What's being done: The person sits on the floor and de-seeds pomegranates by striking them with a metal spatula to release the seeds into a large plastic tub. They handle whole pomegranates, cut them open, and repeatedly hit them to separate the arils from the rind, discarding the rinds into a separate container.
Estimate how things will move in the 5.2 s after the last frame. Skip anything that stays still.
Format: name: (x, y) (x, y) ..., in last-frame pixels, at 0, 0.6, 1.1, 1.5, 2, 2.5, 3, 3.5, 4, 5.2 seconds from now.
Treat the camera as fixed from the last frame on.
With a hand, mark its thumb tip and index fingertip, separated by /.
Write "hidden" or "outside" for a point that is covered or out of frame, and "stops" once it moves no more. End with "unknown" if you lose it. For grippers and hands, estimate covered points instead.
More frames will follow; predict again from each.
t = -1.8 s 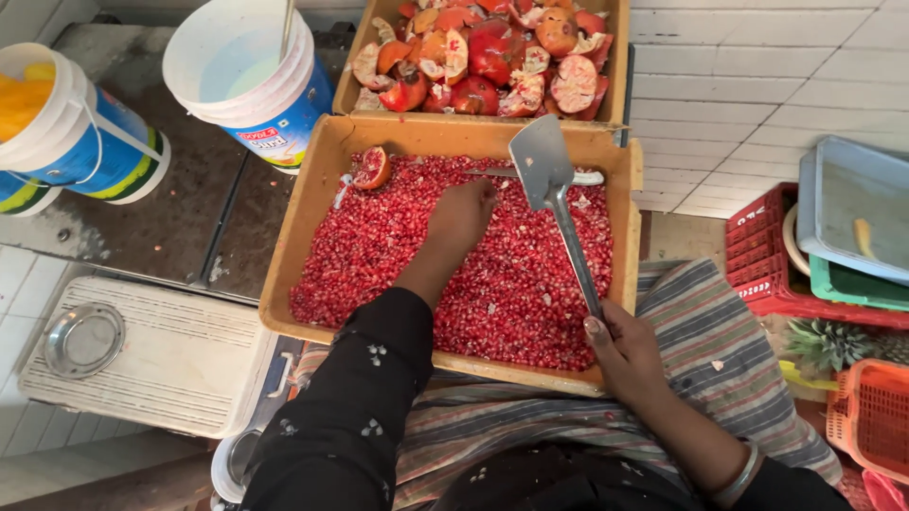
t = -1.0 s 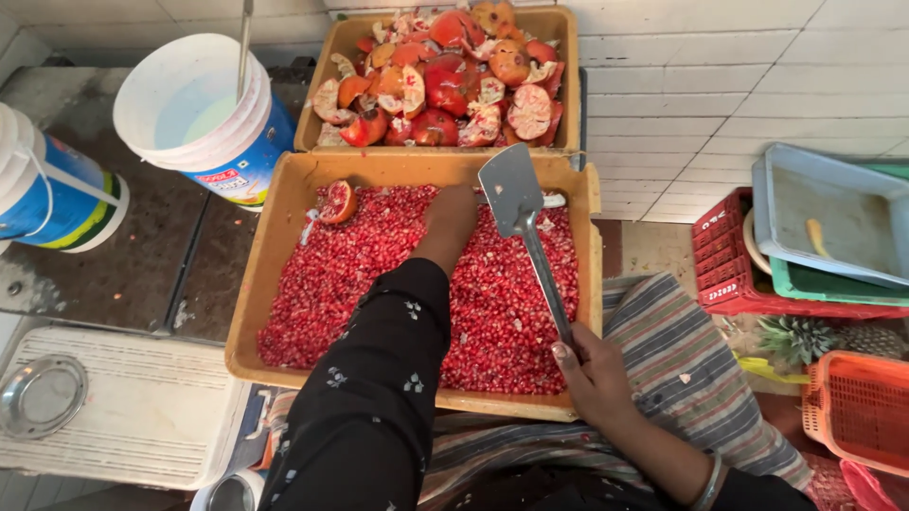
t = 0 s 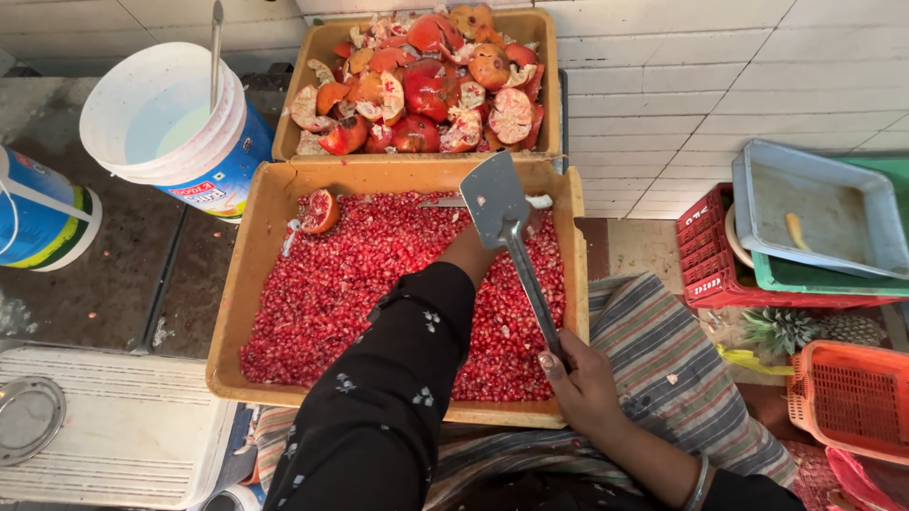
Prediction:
metal spatula: (520, 255) (526, 255) (522, 261) (520, 265) (517, 270) (516, 264) (504, 267) (460, 260) (407, 250) (469, 247)
orange-red pomegranate half: (320, 212) (320, 212) (320, 212) (320, 212) (320, 212) (332, 211) (304, 324) (331, 319) (414, 361) (453, 350)
left hand: (518, 207)/(518, 203) (421, 102)/(419, 83) (375, 113)/(403, 59) (367, 106)/(399, 28) (350, 192)/(332, 177) (314, 213)/(329, 207) (344, 320)/(341, 271) (395, 317)/(348, 296) (429, 353)/(424, 316) (471, 354)/(447, 312)
right hand: (541, 353)/(551, 363) (546, 354)/(555, 365) (543, 357)/(553, 366) (543, 360)/(554, 368) (542, 365)/(553, 370) (544, 359)/(549, 366) (550, 349)/(543, 354) (600, 394)/(594, 392) (451, 383)/(454, 312) (486, 356)/(486, 319)

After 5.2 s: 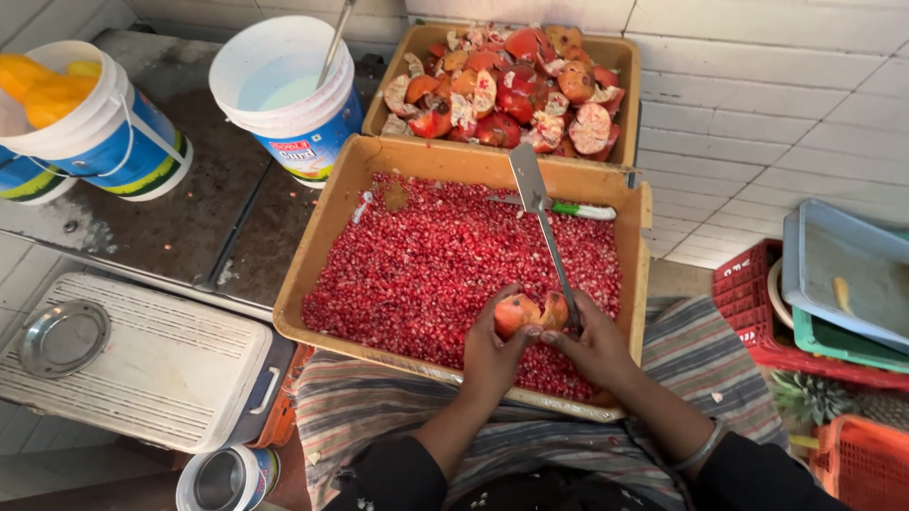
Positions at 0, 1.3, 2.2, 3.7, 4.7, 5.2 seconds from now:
metal spatula: (547, 234) (558, 243) (812, 365) (652, 279) (580, 309) (543, 324)
orange-red pomegranate half: (530, 314) (536, 317) (502, 277) (478, 274) (461, 276) (456, 282)
left hand: (537, 328)/(518, 287) (534, 320)/(520, 284) (473, 257)/(492, 247) (426, 265)/(466, 247) (425, 264)/(454, 255) (431, 275)/(469, 256)
right hand: (545, 336)/(550, 303) (550, 336)/(563, 300) (699, 391)/(682, 403) (652, 387)/(654, 395) (656, 389)/(663, 399) (643, 401)/(642, 402)

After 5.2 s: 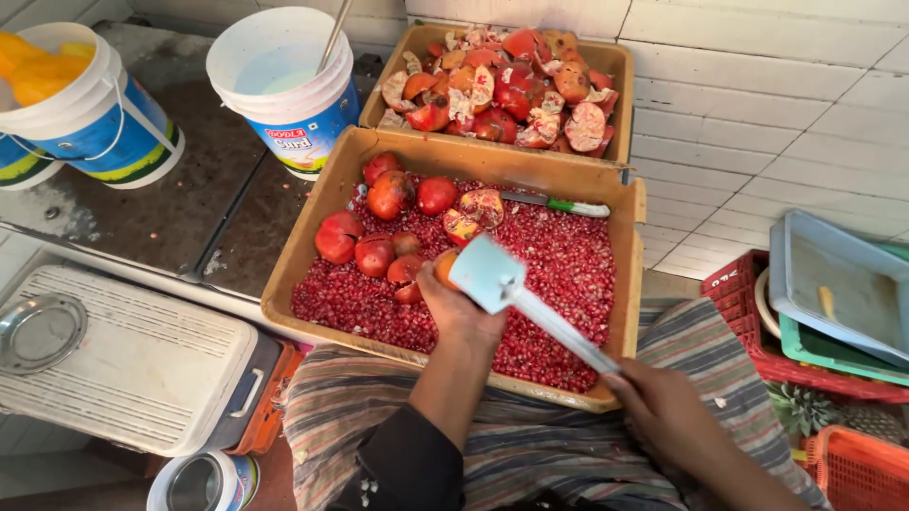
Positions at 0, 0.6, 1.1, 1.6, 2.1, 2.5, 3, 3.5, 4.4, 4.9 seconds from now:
metal spatula: (537, 312) hidden hidden (529, 308) (646, 350) (788, 400) (632, 279) (584, 295) (807, 374) (538, 298)
orange-red pomegranate half: (449, 268) (463, 259) (459, 270) (449, 264) (467, 271) (469, 267) (471, 277) (479, 268) (462, 284) (454, 295)
left hand: (423, 260)/(462, 242) (419, 260)/(457, 241) (419, 259)/(457, 243) (421, 256)/(463, 239) (424, 254)/(461, 241) (422, 257)/(463, 244) (435, 254)/(463, 239) (433, 251)/(467, 242) (423, 267)/(451, 255) (420, 276)/(447, 265)
right hand: (637, 390)/(635, 392) (688, 403)/(672, 407) (653, 384)/(652, 388) (644, 391)/(639, 388) (698, 399)/(685, 410) (709, 401)/(692, 403) (651, 384)/(650, 391) (687, 391)/(677, 397) (697, 383)/(685, 392) (611, 364)/(610, 366)

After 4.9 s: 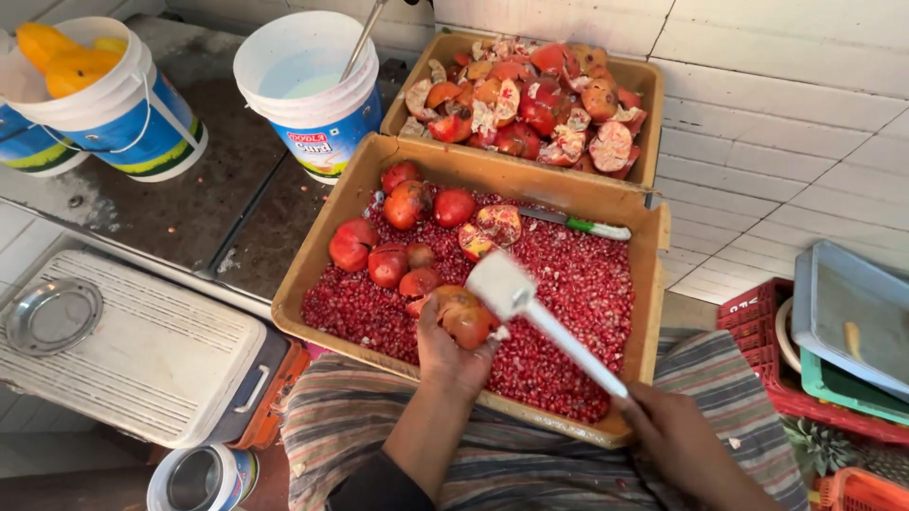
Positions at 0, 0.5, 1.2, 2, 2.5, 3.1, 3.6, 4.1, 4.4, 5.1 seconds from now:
metal spatula: (547, 326) (613, 260) (562, 232) (513, 280) (511, 283) (509, 284) (468, 248) (470, 270) (466, 237) (646, 301)
orange-red pomegranate half: (463, 317) (466, 65) hidden hidden hidden hidden hidden hidden hidden hidden
left hand: (430, 295)/(458, 286) (431, 61)/(425, 76) (454, 321)/(447, 313) (459, 323)/(450, 317) (458, 322)/(449, 317) stops
right hand: (618, 401)/(616, 402) (611, 359)/(605, 378) (580, 326)/(581, 339) (578, 313)/(600, 309) (575, 316)/(598, 316) (573, 319)/(596, 315) (536, 290)/(557, 290) (531, 299)/(540, 291) (532, 286)/(539, 285) (598, 256)/(579, 260)

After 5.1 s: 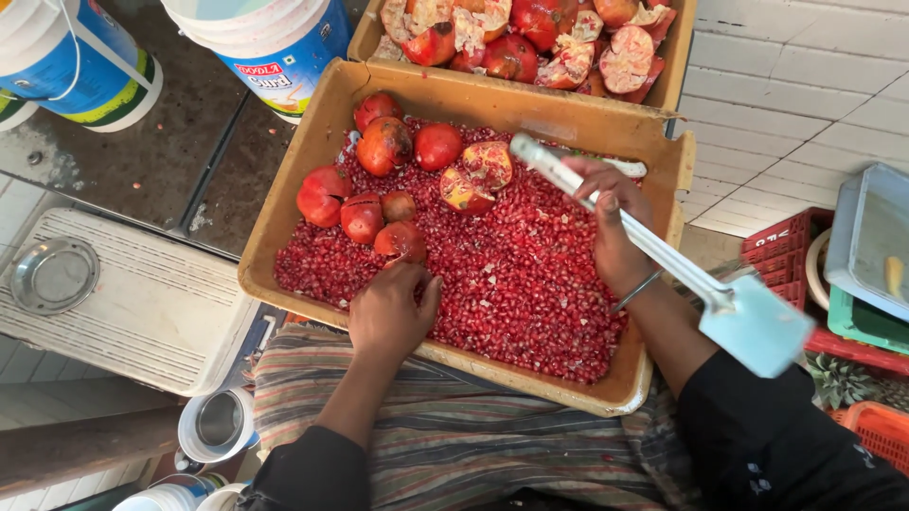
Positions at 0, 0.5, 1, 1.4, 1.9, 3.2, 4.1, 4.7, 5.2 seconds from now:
metal spatula: (665, 255) (607, 215) (668, 224) (601, 233) (590, 186) (552, 258) (697, 134) (547, 267) (709, 244)
right hand: (603, 200)/(581, 202) (605, 220)/(571, 269) (582, 206)/(539, 193) (580, 197)/(619, 142) (614, 179)/(650, 118) (644, 304)/(621, 281) (649, 178)/(614, 171) (566, 203)/(578, 199) (652, 193)/(591, 214)

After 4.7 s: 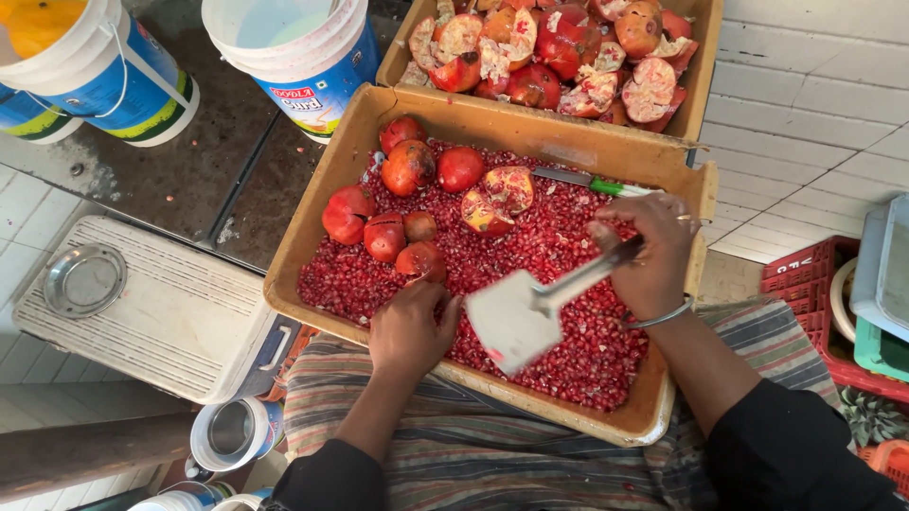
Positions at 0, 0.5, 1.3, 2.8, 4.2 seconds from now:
metal spatula: (568, 288) (736, 272) (640, 318) (631, 219) (686, 251)
right hand: (588, 226)/(601, 222) (677, 219)/(614, 237) (620, 231)/(604, 212) (585, 248)/(586, 262) (580, 269)/(558, 277)

